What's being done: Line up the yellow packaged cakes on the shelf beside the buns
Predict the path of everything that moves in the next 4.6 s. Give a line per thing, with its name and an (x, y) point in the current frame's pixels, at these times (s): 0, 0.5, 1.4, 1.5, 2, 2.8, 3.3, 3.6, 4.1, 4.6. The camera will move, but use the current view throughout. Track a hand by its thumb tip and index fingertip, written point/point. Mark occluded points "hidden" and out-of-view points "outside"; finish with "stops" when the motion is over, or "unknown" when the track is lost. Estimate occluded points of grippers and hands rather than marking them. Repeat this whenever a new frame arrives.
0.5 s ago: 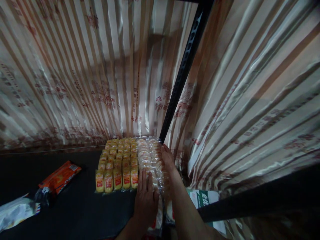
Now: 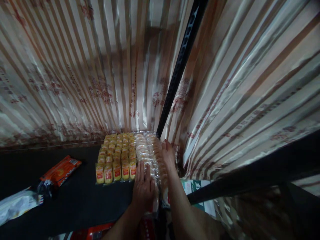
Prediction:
left hand: (151, 180)/(149, 165) (147, 207)/(141, 189) (150, 198)/(141, 182) (150, 197)/(142, 180) (152, 195)/(142, 179) (156, 191)/(142, 177) (158, 191)/(143, 176) (156, 191)/(142, 177) stops
right hand: (164, 143)/(164, 140) (171, 216)/(170, 198) (167, 199)/(174, 185) (167, 198)/(172, 184) (168, 199)/(171, 185) (141, 156)/(139, 149) (138, 154)/(137, 148) unknown

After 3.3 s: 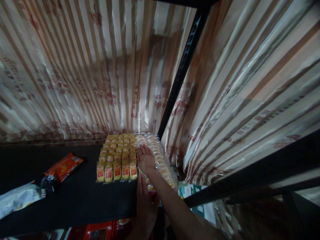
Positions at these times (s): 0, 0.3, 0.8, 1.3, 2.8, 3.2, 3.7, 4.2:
left hand: (157, 192)/(142, 177) (155, 191)/(141, 177) (154, 191)/(140, 177) (154, 191)/(140, 177) (150, 191)/(141, 177) (150, 191)/(140, 177) (148, 192)/(138, 178) (151, 195)/(141, 181)

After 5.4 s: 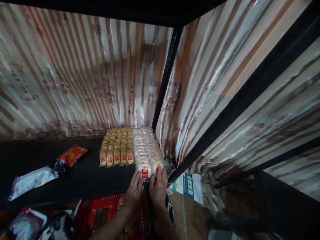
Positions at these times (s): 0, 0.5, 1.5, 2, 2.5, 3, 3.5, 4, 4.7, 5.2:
left hand: (141, 186)/(144, 177) (141, 184)/(146, 175) (142, 185)/(146, 174) (141, 185)/(145, 176) (141, 187)/(146, 177) (141, 188)/(147, 178) (140, 186)/(144, 176) (140, 186)/(143, 174) (111, 160)/(110, 150) (115, 154)/(114, 144)
right hand: (154, 177)/(159, 167) (153, 179)/(159, 169) (152, 179)/(158, 169) (152, 178)/(158, 168) (153, 178)/(159, 168) (153, 178)/(159, 168) (154, 177)/(159, 167) (150, 171)/(154, 160) (124, 152)/(124, 144) (114, 139)/(114, 134)

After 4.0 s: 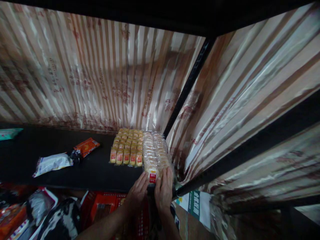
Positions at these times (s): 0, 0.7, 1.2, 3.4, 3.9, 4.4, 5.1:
left hand: (146, 191)/(151, 179) (121, 159)/(121, 149) (125, 154)/(125, 144) (127, 136)/(127, 132) (117, 140)/(115, 134) (119, 155)/(110, 146) (122, 156)/(113, 145)
right hand: (159, 178)/(163, 168) (134, 154)/(135, 146) (126, 139)/(126, 134) (129, 136)/(129, 132) (132, 139)/(134, 133) (129, 167)/(136, 157) (130, 167)/(137, 157)

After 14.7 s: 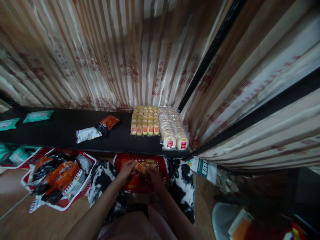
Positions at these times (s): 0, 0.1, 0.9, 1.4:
small yellow packaged cake: (141, 168) (141, 168) (145, 165) (147, 155)
left hand: (139, 159)/(137, 167) (139, 160)/(137, 167) (145, 170)/(143, 169) (147, 161)/(145, 159)
right hand: (147, 166)/(146, 173) (147, 166)/(148, 173) (147, 156)/(148, 159) (147, 156)/(147, 153)

